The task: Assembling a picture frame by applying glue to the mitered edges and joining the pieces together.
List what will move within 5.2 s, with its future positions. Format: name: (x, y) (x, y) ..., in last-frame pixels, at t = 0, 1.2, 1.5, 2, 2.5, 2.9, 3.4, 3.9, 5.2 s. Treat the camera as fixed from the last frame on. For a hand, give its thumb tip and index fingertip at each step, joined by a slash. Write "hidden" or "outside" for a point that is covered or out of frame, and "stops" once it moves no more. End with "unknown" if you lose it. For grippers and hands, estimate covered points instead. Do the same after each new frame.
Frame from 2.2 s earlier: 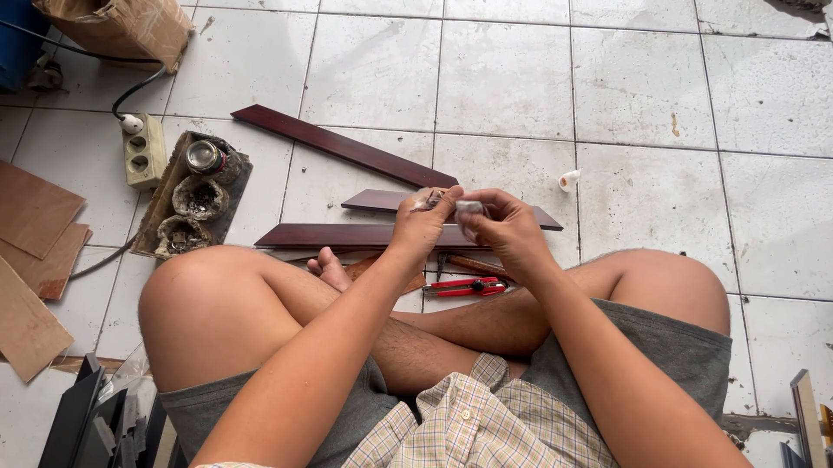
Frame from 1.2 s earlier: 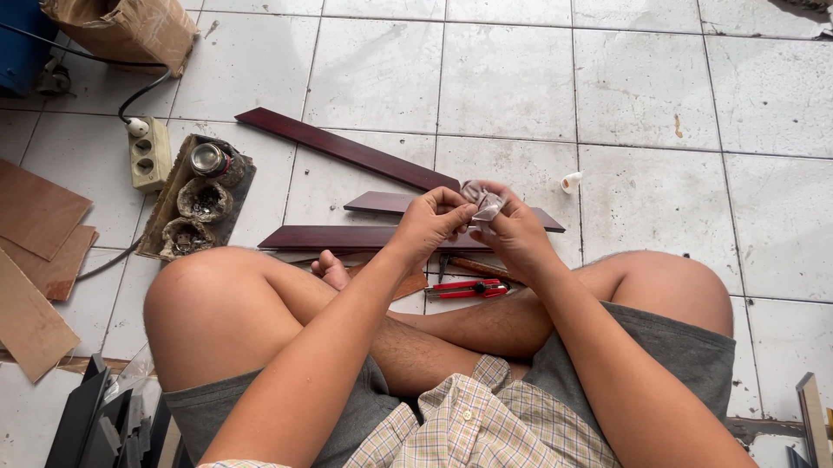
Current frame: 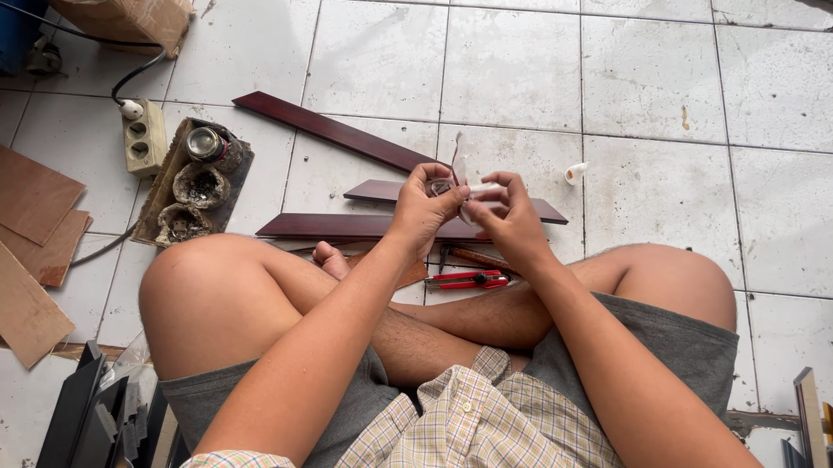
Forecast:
crumpled strip of clear tape: (462, 190) (470, 195) (475, 196) (459, 200) (474, 190) (466, 199) (472, 210) (464, 201) (461, 185)
left hand: (467, 188)/(446, 175) (463, 205)/(475, 197) (464, 193)/(468, 190) (431, 190)/(424, 184) (467, 193)/(458, 182) (467, 195)/(449, 184) (479, 213)/(471, 202) (472, 211)/(465, 192) (447, 165)/(436, 164)
right hand: (471, 200)/(487, 180) (478, 202)/(479, 196) (476, 200)/(480, 208) (495, 192)/(504, 202) (483, 196)/(478, 191) (471, 205)/(471, 196) (484, 189)/(479, 194) (470, 211)/(465, 193) (472, 206)/(476, 210)

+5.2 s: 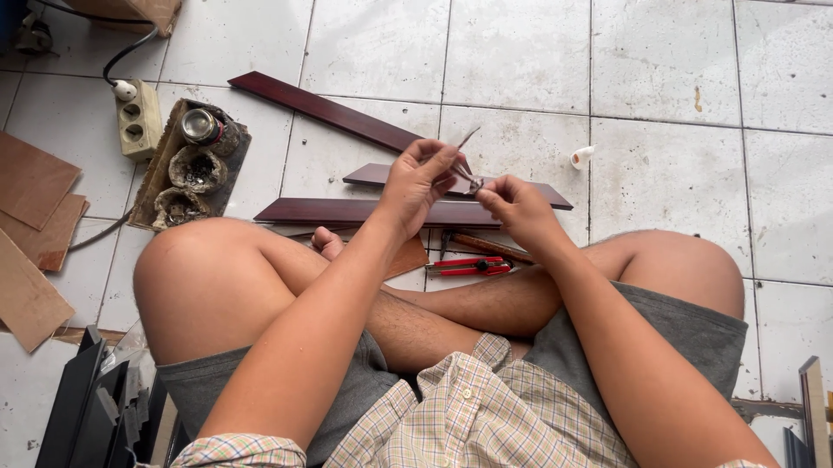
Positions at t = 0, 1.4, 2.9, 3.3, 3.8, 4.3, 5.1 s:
crumpled strip of clear tape: (469, 172) (210, 61) stops
long maroon frame piece: (348, 120) (348, 120) (348, 120) (350, 125) (510, 78) outside (788, 438)
long maroon frame piece: (372, 212) (388, 202) (344, 220) (342, 208) (482, 125) outside outside
pair of short maroon frame pieces: (457, 187) (457, 187) (384, 187) (390, 133) (569, 63) outside outside
left hand: (454, 150)/(443, 149) (398, 185)/(391, 220) (369, 203)/(374, 218) (374, 200)/(379, 204) (504, 124)/(503, 110) outside outside
right hand: (480, 193)/(484, 198) (444, 218)/(445, 190) (391, 209)/(386, 183) (408, 164)/(409, 136) (606, 138)/(620, 89) outside outside

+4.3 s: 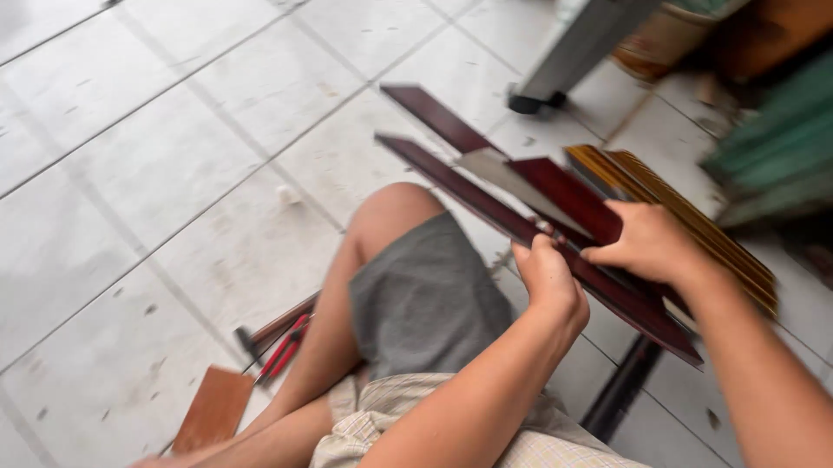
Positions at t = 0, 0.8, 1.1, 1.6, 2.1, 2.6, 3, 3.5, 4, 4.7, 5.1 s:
long maroon frame piece: (527, 195) (554, 265) (473, 240) stops
long maroon frame piece: (534, 241) (564, 289) (564, 294) (553, 300) stops
pair of short maroon frame pieces: (579, 214) (589, 277) (606, 297) (504, 280) stops
beige frame piece with silver edge: hidden (613, 231) (613, 231) (613, 231) (597, 235) (586, 210) (136, 306) (32, 448) (19, 387) (55, 399) outside
beige frame piece with silver edge: hidden hidden hidden hidden hidden (558, 166) (20, 380) outside outside stops
dark gray frame piece: hidden (612, 252) (612, 252) (612, 252) (593, 258) (562, 214) (162, 300) (162, 395) (168, 380) stops
left hand: (545, 246)/(534, 220) (573, 304)/(571, 330) (579, 313)/(582, 351) (596, 324)/(594, 347) (590, 277)/(586, 292) (542, 231)/(546, 236) (152, 283)/(171, 288) (100, 411)/(104, 432) (62, 422)/(62, 423) outside (61, 435)/(70, 399)
right hand: (590, 260)/(592, 227) (599, 313)/(604, 278) (608, 285)/(615, 278) (606, 277)/(626, 242) (596, 285)/(620, 253) (553, 235)/(558, 212) (141, 310)/(141, 293) (134, 397)/(158, 387) (105, 412)/(116, 368) (189, 270)/(194, 282) (154, 327)/(164, 327)

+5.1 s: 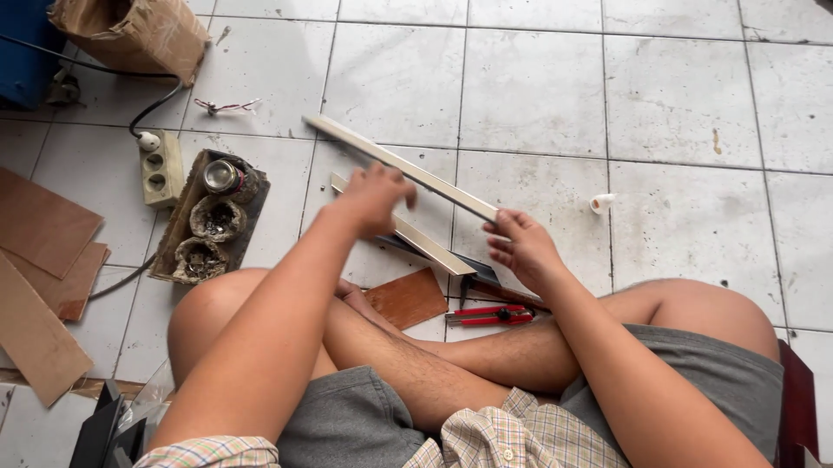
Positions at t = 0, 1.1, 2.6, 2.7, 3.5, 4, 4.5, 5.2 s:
beige frame piece with silver edge: (410, 170) (392, 156) stops
beige frame piece with silver edge: (406, 230) (588, 265) outside outside outside (549, 176) (263, 160) (437, 140)
beige frame piece with silver edge: hidden hidden outside outside outside (526, 186) (394, 236) (342, 247)
left hand: (383, 218)/(404, 201) (462, 266)/(486, 218) outside outside outside (526, 164)/(487, 183) (261, 123)/(267, 139) (425, 177)/(432, 147)
right hand: (501, 212)/(499, 215) (558, 248)/(546, 260) outside outside outside (571, 265)/(575, 218) (432, 268)/(431, 244) (480, 220)/(475, 189)

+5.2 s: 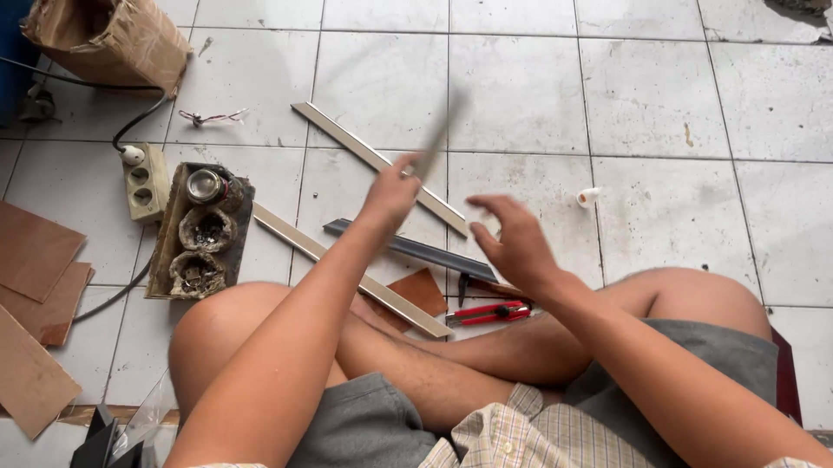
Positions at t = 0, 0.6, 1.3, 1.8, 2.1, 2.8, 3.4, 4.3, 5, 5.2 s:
beige frame piece with silver edge: (377, 165) (361, 179) (348, 210) (343, 209) (341, 211) (342, 205) (340, 203) stops
beige frame piece with silver edge: (431, 149) (495, 138) (474, 148) (473, 144) (485, 145) (488, 142) (486, 139) (480, 139) stops
small white glue bottle: (587, 198) (587, 198) (587, 198) (587, 198) (587, 198) (587, 198) (587, 198) (587, 198) (575, 202) (565, 188)
left hand: (417, 187)/(422, 156) (427, 226)/(444, 203) (450, 224)/(446, 206) (453, 226)/(451, 209) (455, 223)/(454, 209) (457, 223)/(454, 207) (456, 222)/(454, 206) (452, 221)/(464, 210) stops
right hand: (474, 226)/(467, 196) (495, 196)/(491, 204) (482, 201)/(488, 224) (480, 200)/(484, 225) (479, 198)/(480, 225) (478, 194)/(479, 220) (475, 194)/(478, 220) (475, 223)/(471, 224) (570, 210)/(585, 186) (561, 191)/(564, 185)

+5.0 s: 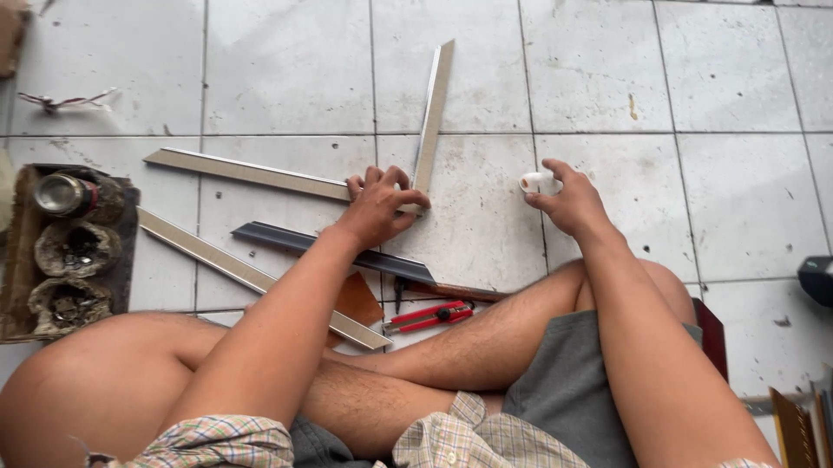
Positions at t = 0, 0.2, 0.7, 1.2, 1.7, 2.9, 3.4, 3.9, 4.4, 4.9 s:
small white glue bottle: (538, 183) (525, 170) (441, 227) (442, 226) (444, 223) (444, 223) (445, 222) (446, 222) (499, 186) (496, 183)
right hand: (532, 197)/(548, 168) (522, 179)/(525, 170) (443, 242)/(452, 234) (441, 237)/(451, 235) (441, 233)/(451, 232) (437, 230)/(453, 232) (439, 231)/(453, 231) (442, 231)/(451, 229) (493, 194)/(497, 178) (449, 212)/(461, 220)

